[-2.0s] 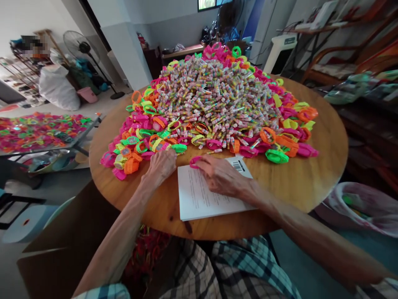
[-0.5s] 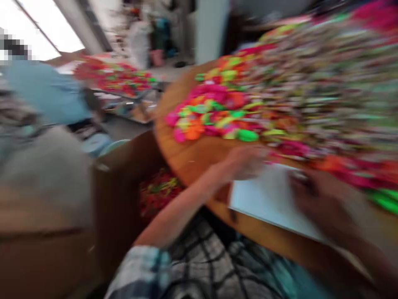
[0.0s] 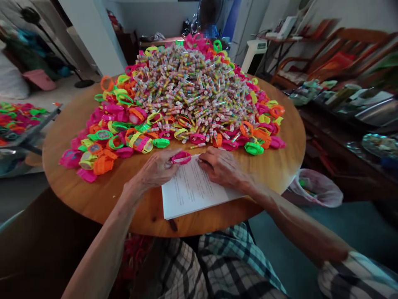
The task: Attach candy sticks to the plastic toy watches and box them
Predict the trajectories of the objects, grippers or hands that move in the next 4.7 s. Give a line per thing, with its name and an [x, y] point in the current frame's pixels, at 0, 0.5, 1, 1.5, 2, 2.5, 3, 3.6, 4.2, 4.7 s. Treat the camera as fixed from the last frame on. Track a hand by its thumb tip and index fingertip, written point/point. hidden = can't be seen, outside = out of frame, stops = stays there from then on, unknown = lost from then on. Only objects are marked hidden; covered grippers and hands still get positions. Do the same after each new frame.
pink toy watch: [181, 158] [182, 151] [184, 144] [176, 157] [175, 158] [174, 160] [176, 158] [177, 157] [174, 158] [174, 159]
right hand: [201, 162]/[202, 165] [202, 161]/[202, 163] [203, 160]/[200, 161] [198, 160]/[198, 164] [191, 161]/[189, 164] [192, 164]/[188, 163] [195, 169]/[194, 172] [198, 168]/[197, 171] [184, 100]/[180, 124] [180, 70]/[162, 89]

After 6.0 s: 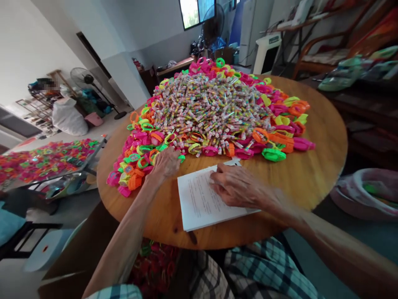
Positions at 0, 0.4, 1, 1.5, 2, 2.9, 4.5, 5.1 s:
green toy watch: hidden [189, 162] [185, 166] [191, 174] [190, 172] [191, 173] hidden hidden
orange toy watch: [231, 149] [231, 149] [231, 149] [231, 149] [231, 149] [231, 149] [220, 143] [208, 161]
right hand: [216, 184]/[217, 183] [221, 176]/[218, 175] [218, 176]/[216, 175] [213, 179]/[211, 178] [206, 177]/[205, 179] [203, 183]/[202, 182] [222, 156]/[216, 152] [214, 173]/[207, 167]

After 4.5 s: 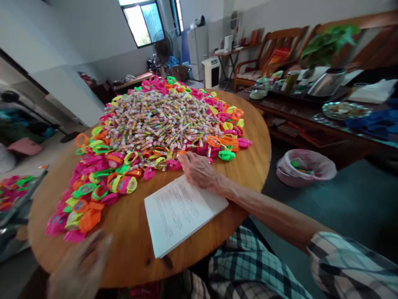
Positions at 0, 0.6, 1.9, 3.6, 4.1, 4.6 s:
orange toy watch: [182, 154] [172, 176] [151, 194] [151, 193] [124, 214] hidden
wrapped candy stick: hidden hidden [166, 191] [166, 191] [146, 206] hidden
left hand: [129, 225]/[125, 219] [172, 176]/[172, 174] [157, 196]/[157, 188] [153, 195]/[157, 189] [139, 207]/[140, 197] unknown
right hand: [186, 167]/[180, 163] [178, 187]/[172, 182] [172, 192]/[172, 192] [172, 198]/[174, 197] [179, 178]/[179, 176] [185, 166]/[186, 169]

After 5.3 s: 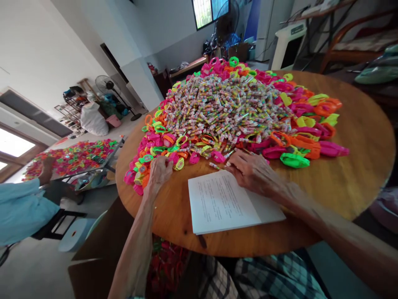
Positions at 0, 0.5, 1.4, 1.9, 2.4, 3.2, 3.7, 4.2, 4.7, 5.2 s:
pink toy watch: [173, 158] [184, 161] [203, 166] [202, 169] [199, 176] [201, 176] [203, 175] [203, 177] [199, 177] [135, 222]
wrapped candy stick: [228, 164] [225, 170] [223, 171] [217, 173] [211, 175] [210, 176] hidden hidden [213, 180] [154, 218]
left hand: [172, 163]/[170, 167] [174, 158]/[173, 162] [205, 167]/[203, 162] [205, 173]/[200, 168] [202, 179]/[205, 171] [203, 179]/[206, 173] [204, 178]/[206, 173] [203, 179]/[206, 172] [203, 178]/[198, 158] [145, 218]/[144, 208]
right hand: [228, 165]/[231, 167] [226, 172]/[225, 171] [226, 173]/[224, 170] [223, 177]/[224, 178] [213, 177]/[213, 176] [213, 180]/[215, 182] [215, 182]/[217, 188] [204, 171]/[207, 172] [194, 127]/[189, 134] [216, 167]/[217, 170]

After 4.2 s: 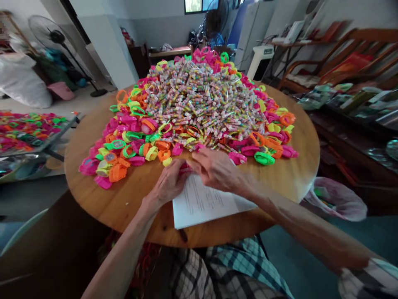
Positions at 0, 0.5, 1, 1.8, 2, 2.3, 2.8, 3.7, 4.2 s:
pink toy watch: [186, 169] [182, 169] [97, 224] hidden hidden hidden hidden hidden hidden
orange toy watch: [164, 154] [164, 154] [164, 154] [160, 148] [173, 156] [181, 164] [185, 167] [190, 160] [180, 166]
wrapped candy stick: hidden [197, 173] [125, 216] hidden hidden hidden hidden hidden hidden
wrapped candy stick: hidden hidden hidden hidden [190, 154] [197, 162] hidden hidden [192, 168]
left hand: [186, 172]/[189, 165] [187, 171]/[183, 148] [112, 218]/[110, 205] [164, 154]/[156, 143] [175, 163]/[171, 150] [184, 170]/[184, 159] [185, 163]/[177, 171] [192, 159]/[192, 151] [182, 172]/[182, 160]
right hand: [192, 163]/[193, 164] [187, 113]/[177, 121] [199, 160]/[199, 163] [194, 160]/[191, 161] [196, 158]/[194, 161] [202, 164]/[204, 171] [203, 168]/[203, 173] [203, 168]/[202, 171] [198, 170]/[199, 176]

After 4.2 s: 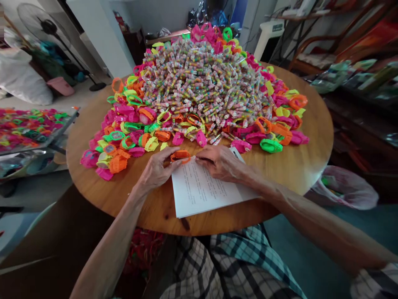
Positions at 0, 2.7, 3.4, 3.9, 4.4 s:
yellow toy watch: [164, 146] [164, 147] [177, 156] stops
left hand: [182, 162]/[183, 150] [166, 146]/[166, 143] [180, 154]/[173, 156] [181, 155]/[173, 161] [181, 156]/[173, 162]
right hand: [199, 159]/[200, 165] [205, 163]/[203, 165] [195, 163]/[194, 164] [190, 164]/[190, 166] [189, 163]/[189, 163]

